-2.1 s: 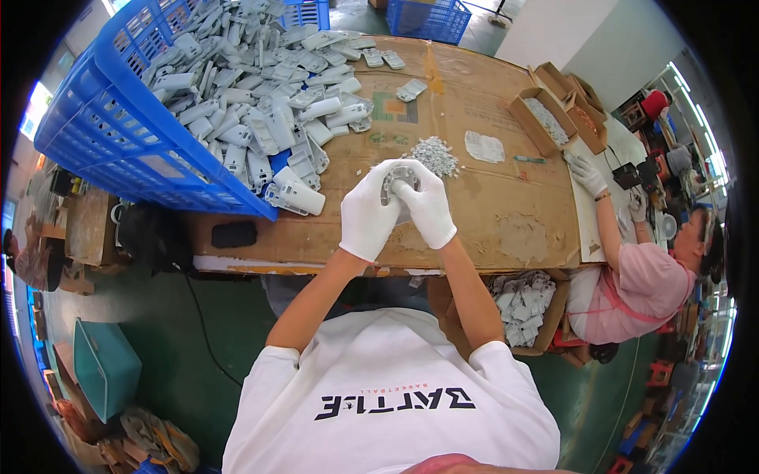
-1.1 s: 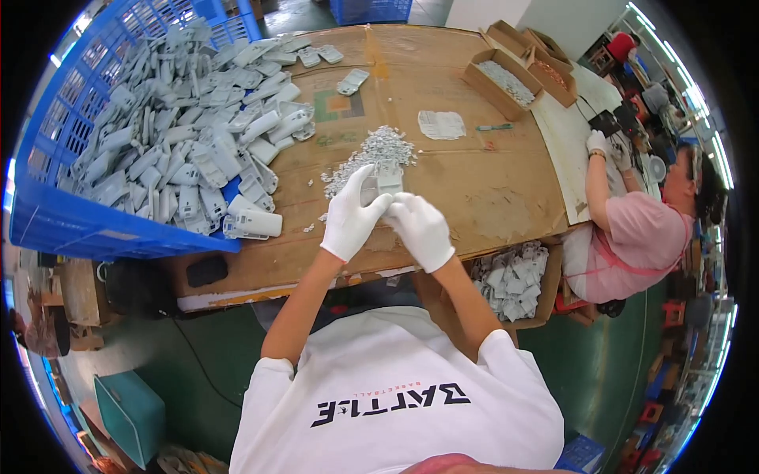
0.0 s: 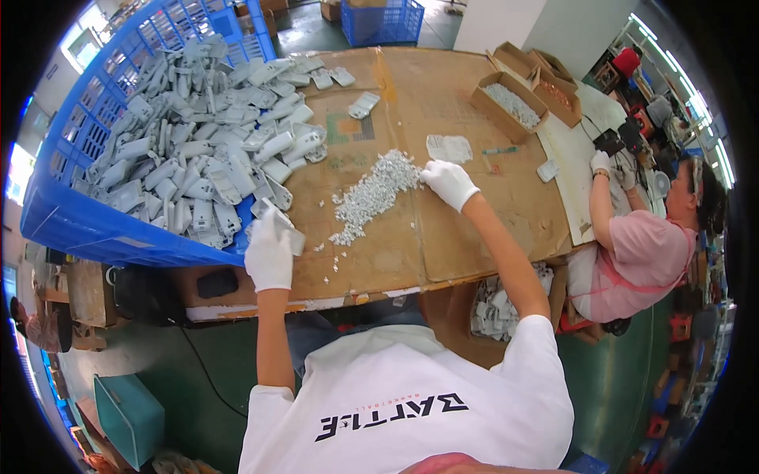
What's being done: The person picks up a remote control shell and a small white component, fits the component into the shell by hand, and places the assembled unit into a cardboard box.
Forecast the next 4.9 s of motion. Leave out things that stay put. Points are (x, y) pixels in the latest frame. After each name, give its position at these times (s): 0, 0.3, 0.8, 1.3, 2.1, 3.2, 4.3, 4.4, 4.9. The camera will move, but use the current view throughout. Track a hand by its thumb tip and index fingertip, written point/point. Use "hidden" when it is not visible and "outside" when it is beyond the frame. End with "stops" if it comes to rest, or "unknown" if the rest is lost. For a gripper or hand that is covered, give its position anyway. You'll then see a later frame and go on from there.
white remote control shell: (282, 229) (317, 212) (350, 237) (359, 228) (368, 229) (386, 215) (549, 175) stops
white remote control shell: hidden hidden (270, 217) (270, 217) (270, 217) (270, 217) (303, 214) (311, 213) (342, 235)
left hand: (282, 234)/(273, 209) (317, 208)/(307, 212) (361, 229)/(349, 210) (361, 225)/(358, 207) (366, 227)/(362, 212) (387, 222)/(376, 209) (317, 224)/(307, 232) (322, 227)/(315, 234) (337, 232)/(340, 222)
right hand: (429, 180)/(428, 180) (438, 180)/(439, 180) (357, 226)/(354, 222) (366, 215)/(363, 205) (372, 219)/(366, 204) (396, 242)/(396, 233) (411, 185)/(415, 183) (413, 185)/(417, 183) (384, 232)/(386, 229)

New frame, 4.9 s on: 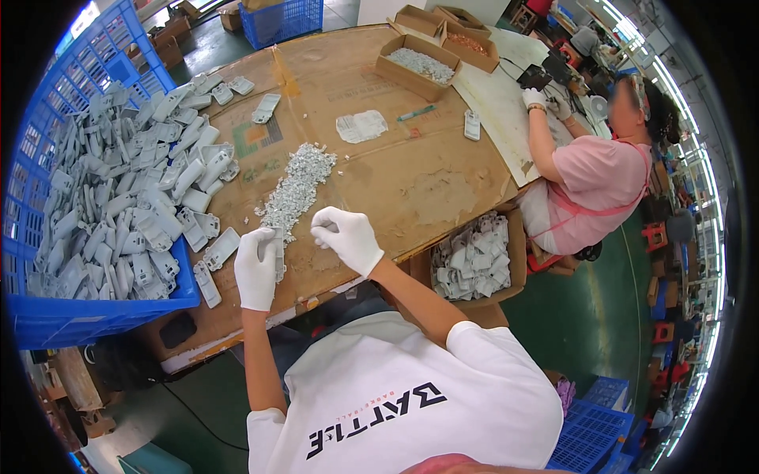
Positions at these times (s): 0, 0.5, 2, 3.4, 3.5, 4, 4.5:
white remote control shell: (472, 124) (470, 121) (443, 147) (447, 152) (448, 155) (453, 156) hidden
white remote control shell: (272, 249) (254, 254) (233, 236) (260, 242) (259, 246) (253, 250) (249, 245)
left hand: (268, 246)/(269, 235) (234, 261)/(230, 250) (251, 250)/(255, 238) (260, 273)/(260, 263) (256, 278)/(257, 269) (257, 292)/(257, 279) (247, 263)/(259, 237)
right hand: (314, 232)/(315, 229) (457, 132)/(468, 123) (440, 167)/(446, 158) (451, 153)/(452, 158) (450, 160)/(451, 161) (452, 151)/(460, 158) (376, 200)/(380, 198)

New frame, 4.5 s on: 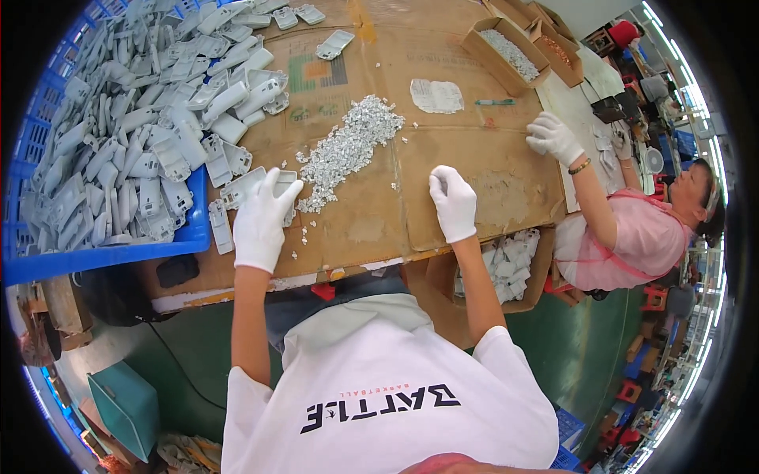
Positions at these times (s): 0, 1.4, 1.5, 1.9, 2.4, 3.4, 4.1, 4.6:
white remote control shell: (283, 193) (346, 239) (343, 240) (341, 244) (337, 259) (343, 300) (353, 296) (349, 276)
left hand: (273, 210)/(294, 185) (353, 193)/(356, 172) (354, 196)/(354, 172) (358, 208)/(354, 182) (354, 211)/(353, 200) (358, 248)/(360, 222) (363, 257)/(366, 238) (370, 260)/(362, 224)
right hand: (431, 180)/(436, 179) (370, 196)/(371, 190) (368, 193)/(372, 185) (367, 197)/(365, 185) (370, 210)/(366, 198) (374, 237)/(370, 215) (379, 245)/(371, 231) (372, 239)/(366, 228)

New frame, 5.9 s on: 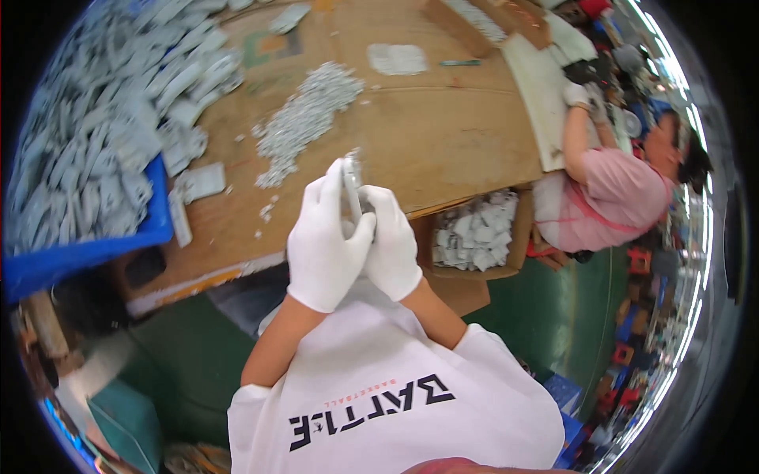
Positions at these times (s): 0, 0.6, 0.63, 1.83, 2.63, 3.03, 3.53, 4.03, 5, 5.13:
white remote control shell: (352, 190) (537, 122) (537, 122) (541, 112) stops
white remote control shell: hidden (178, 203) (178, 203) (227, 213) (254, 207) (274, 199) (278, 217) (264, 217) (273, 202) (267, 195)
left hand: (361, 218)/(344, 164) (203, 218)/(187, 196) (202, 215)/(188, 195) (245, 210)/(240, 198) (278, 188)/(262, 158) (297, 190)/(282, 162) (296, 196)/(293, 186) (282, 185)/(281, 173) (297, 191)/(290, 158) (293, 187)/(289, 162)
right hand: (347, 224)/(360, 196) (513, 106)/(528, 108) (497, 106)/(510, 105) (325, 143)/(330, 144) (285, 172)/(283, 165) (298, 171)/(295, 152) (307, 187)/(299, 176) (315, 192)/(309, 162) (303, 178)/(295, 175) (300, 175)/(292, 174)

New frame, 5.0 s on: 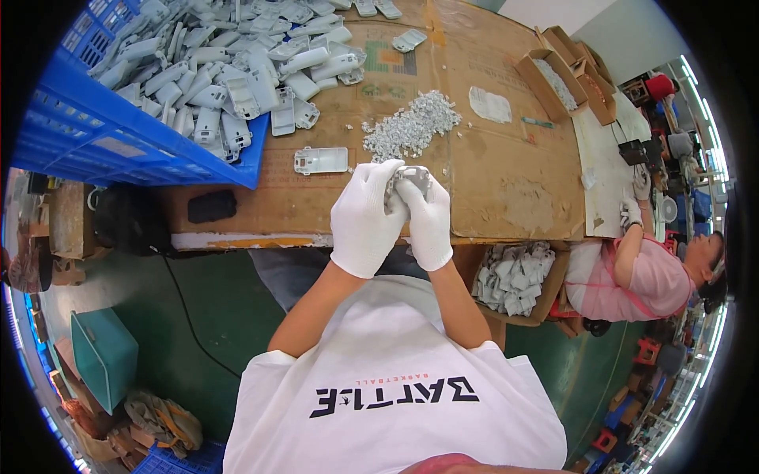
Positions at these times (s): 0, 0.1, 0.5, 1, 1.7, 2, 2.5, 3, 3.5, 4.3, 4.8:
white remote control shell: (407, 187) (404, 180) (413, 226) (417, 184) (436, 193) (555, 161) (589, 181) stops
white remote control shell: (320, 160) (320, 160) (320, 160) (320, 160) (320, 160) (321, 168) (318, 176) (325, 162) (373, 176) (395, 187) (401, 197)
left hand: (391, 194)/(398, 164) (390, 190)/(397, 167) (401, 214)/(403, 193) (389, 192)/(390, 167) (391, 204)/(391, 177) (333, 193)/(325, 165) (312, 183)/(311, 161) (320, 159)/(318, 126) (375, 180)/(370, 149) (387, 183)/(386, 170) (394, 194)/(396, 176)
right hand: (400, 184)/(392, 181) (396, 181)/(390, 179) (405, 204)/(398, 204) (408, 203)/(413, 175) (396, 223)/(408, 208) (540, 168)/(549, 169) (459, 145)/(468, 141) (448, 140)/(451, 142) (379, 175)/(386, 170) (397, 182)/(398, 170) (401, 189)/(408, 189)

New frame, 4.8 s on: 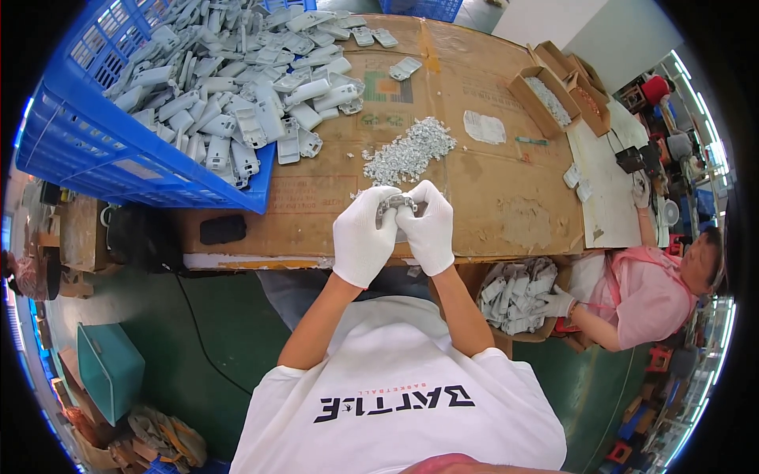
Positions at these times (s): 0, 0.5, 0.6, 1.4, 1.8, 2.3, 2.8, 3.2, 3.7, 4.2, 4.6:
white remote control shell: (397, 211) (395, 209) (394, 210) (400, 213) (404, 205) (410, 212) (486, 174) (551, 175) (563, 178) (583, 196) (583, 196)
white remote control shell: (308, 143) (308, 143) (308, 143) (308, 143) (308, 143) (308, 143) (308, 143) (297, 148) (297, 189) (305, 189) (319, 205)
left hand: (393, 210)/(393, 193) (388, 215)/(387, 187) (388, 216)/(388, 188) (394, 222)/(396, 194) (398, 222)/(402, 193) (405, 217)/(406, 192) (367, 177)/(357, 154) (305, 169)/(298, 157) (308, 202)/(304, 183) (300, 201)/(292, 174) (315, 201)/(312, 187)
right hand: (399, 205)/(407, 205) (399, 208)/(393, 198) (398, 209)/(392, 200) (401, 214)/(400, 207) (401, 208)/(397, 200) (411, 215)/(415, 199) (483, 190)/(490, 188) (507, 164)/(521, 156) (539, 179)/(544, 180) (474, 163)/(479, 155) (468, 165)/(465, 159)

